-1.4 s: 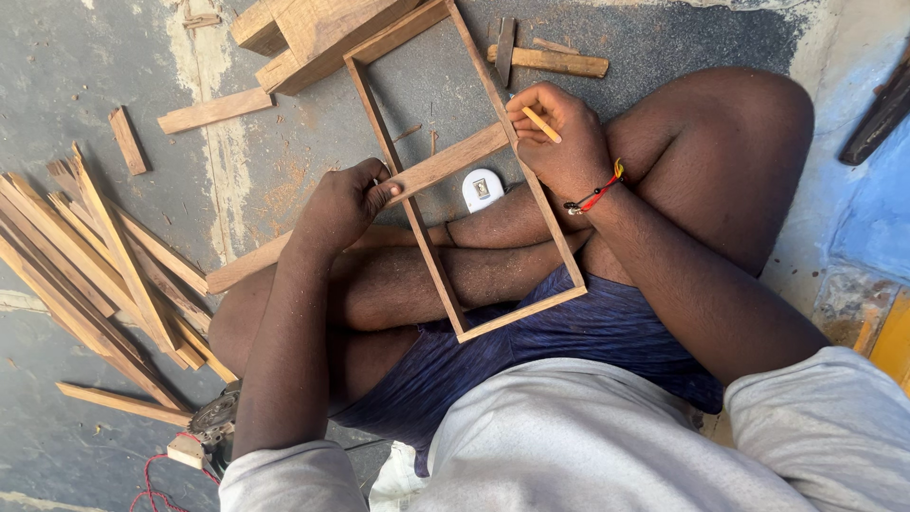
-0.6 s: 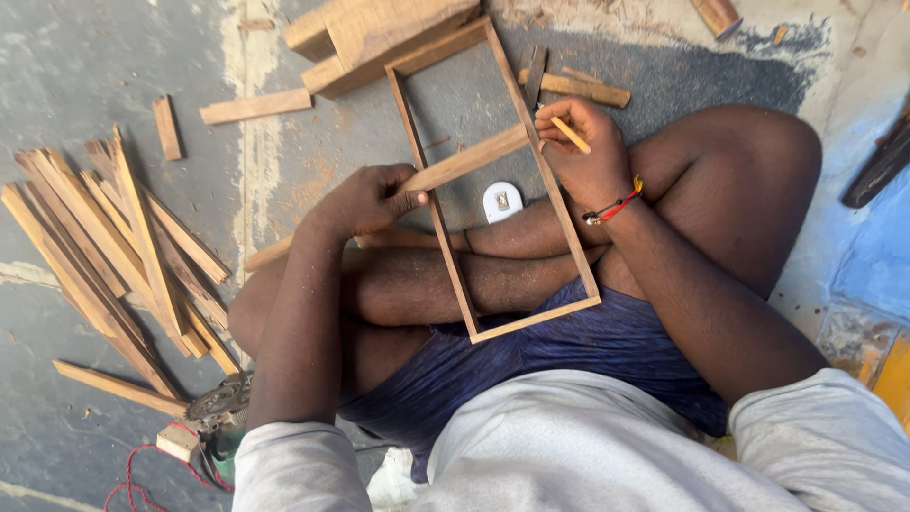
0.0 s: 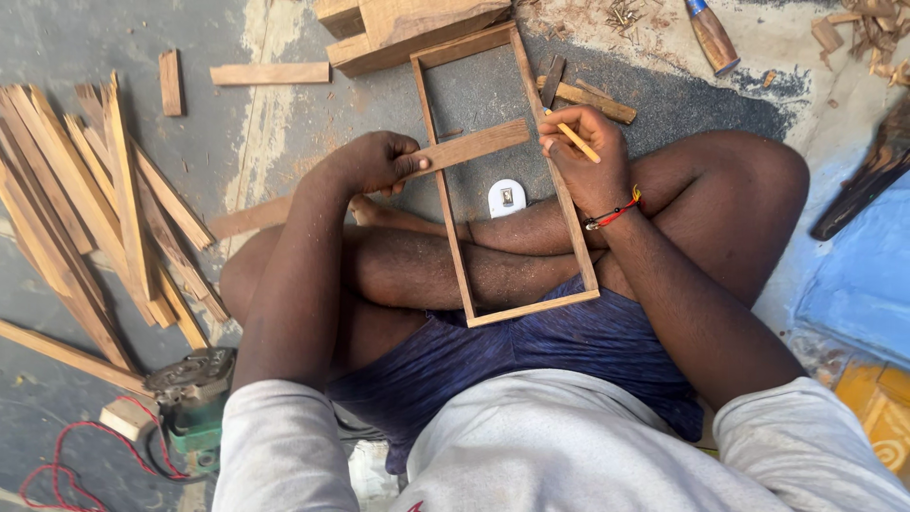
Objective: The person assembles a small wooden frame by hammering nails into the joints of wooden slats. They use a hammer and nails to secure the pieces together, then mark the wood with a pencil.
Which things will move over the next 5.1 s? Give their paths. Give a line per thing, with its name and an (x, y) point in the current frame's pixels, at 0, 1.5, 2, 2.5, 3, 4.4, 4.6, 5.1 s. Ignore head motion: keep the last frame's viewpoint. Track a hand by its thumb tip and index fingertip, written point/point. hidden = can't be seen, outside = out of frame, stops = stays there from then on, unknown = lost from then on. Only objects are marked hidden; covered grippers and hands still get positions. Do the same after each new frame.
long wooden slat: (370, 179) (425, 173) (420, 168) (417, 174) (404, 160) (424, 169) (423, 164) (425, 151)
yellow pencil: (574, 139) (631, 116) (629, 129) (641, 118) (637, 108) (663, 102) (650, 89) (653, 78)
left hand: (431, 164)/(419, 174) (480, 159)/(459, 129) (563, 163)/(561, 139) (556, 146)/(558, 130) (552, 138)/(554, 118) (568, 149)/(565, 125) (557, 146)/(553, 121) (556, 143)/(555, 114)
right hand: (546, 139)/(547, 122) (596, 115)/(590, 111) (599, 118)/(590, 110) (596, 119)/(596, 112) (600, 108)/(596, 105) (621, 103)/(616, 105) (606, 95)/(600, 98) (607, 87)/(604, 87)

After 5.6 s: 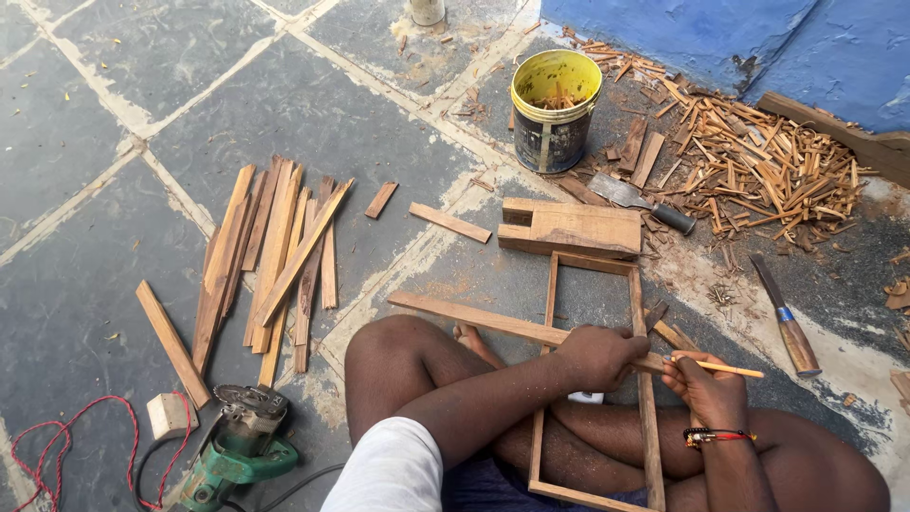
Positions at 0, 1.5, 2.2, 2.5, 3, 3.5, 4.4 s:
long wooden slat: (526, 330) (521, 348) stops
yellow pencil: (719, 367) (731, 383) (727, 393) stops
left hand: (634, 369)/(639, 352) (638, 364)/(632, 363) stops
right hand: (680, 356)/(677, 354) (690, 374)/(687, 373) (686, 382)/(684, 381) stops

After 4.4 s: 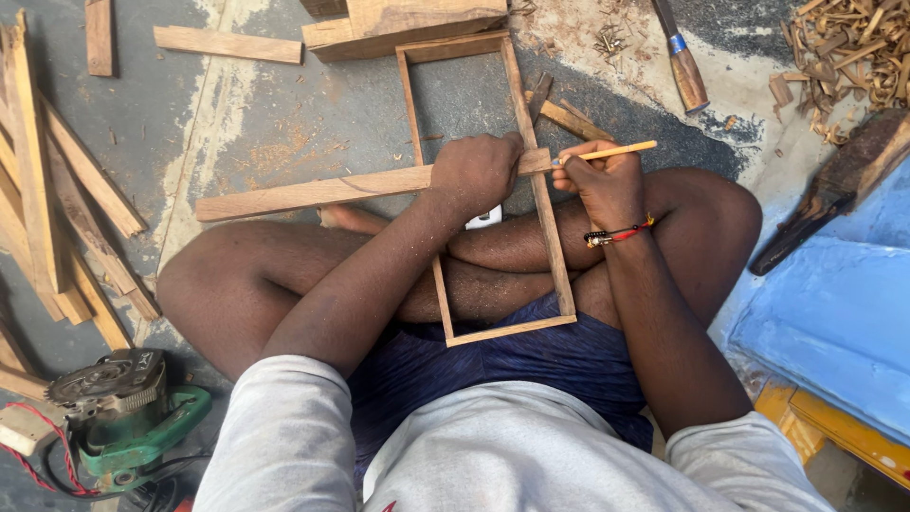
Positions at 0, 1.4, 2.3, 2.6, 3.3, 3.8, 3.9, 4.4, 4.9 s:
long wooden slat: (373, 185) (374, 183) (369, 182) (373, 181) (381, 185) (360, 195) (350, 195) (329, 155) outside
yellow pencil: (607, 152) (602, 138) (596, 135) (600, 137) (631, 140) (625, 145) (618, 136) (493, 169) (438, 202)
left hand: (515, 156)/(507, 156) (514, 157)/(507, 155) (511, 155)/(504, 154) (514, 153)/(507, 153) (507, 153)/(502, 152) (484, 158)/(479, 156) (474, 163)/(470, 162) (473, 134)/(456, 79) outside
right hand: (565, 155)/(563, 152) (564, 142)/(562, 139) (560, 139)/(558, 138) (564, 140)/(560, 139) (585, 132)/(576, 153) (572, 137)/(571, 152) (563, 135)/(562, 146) (488, 141)/(511, 128) (463, 153)/(468, 134)

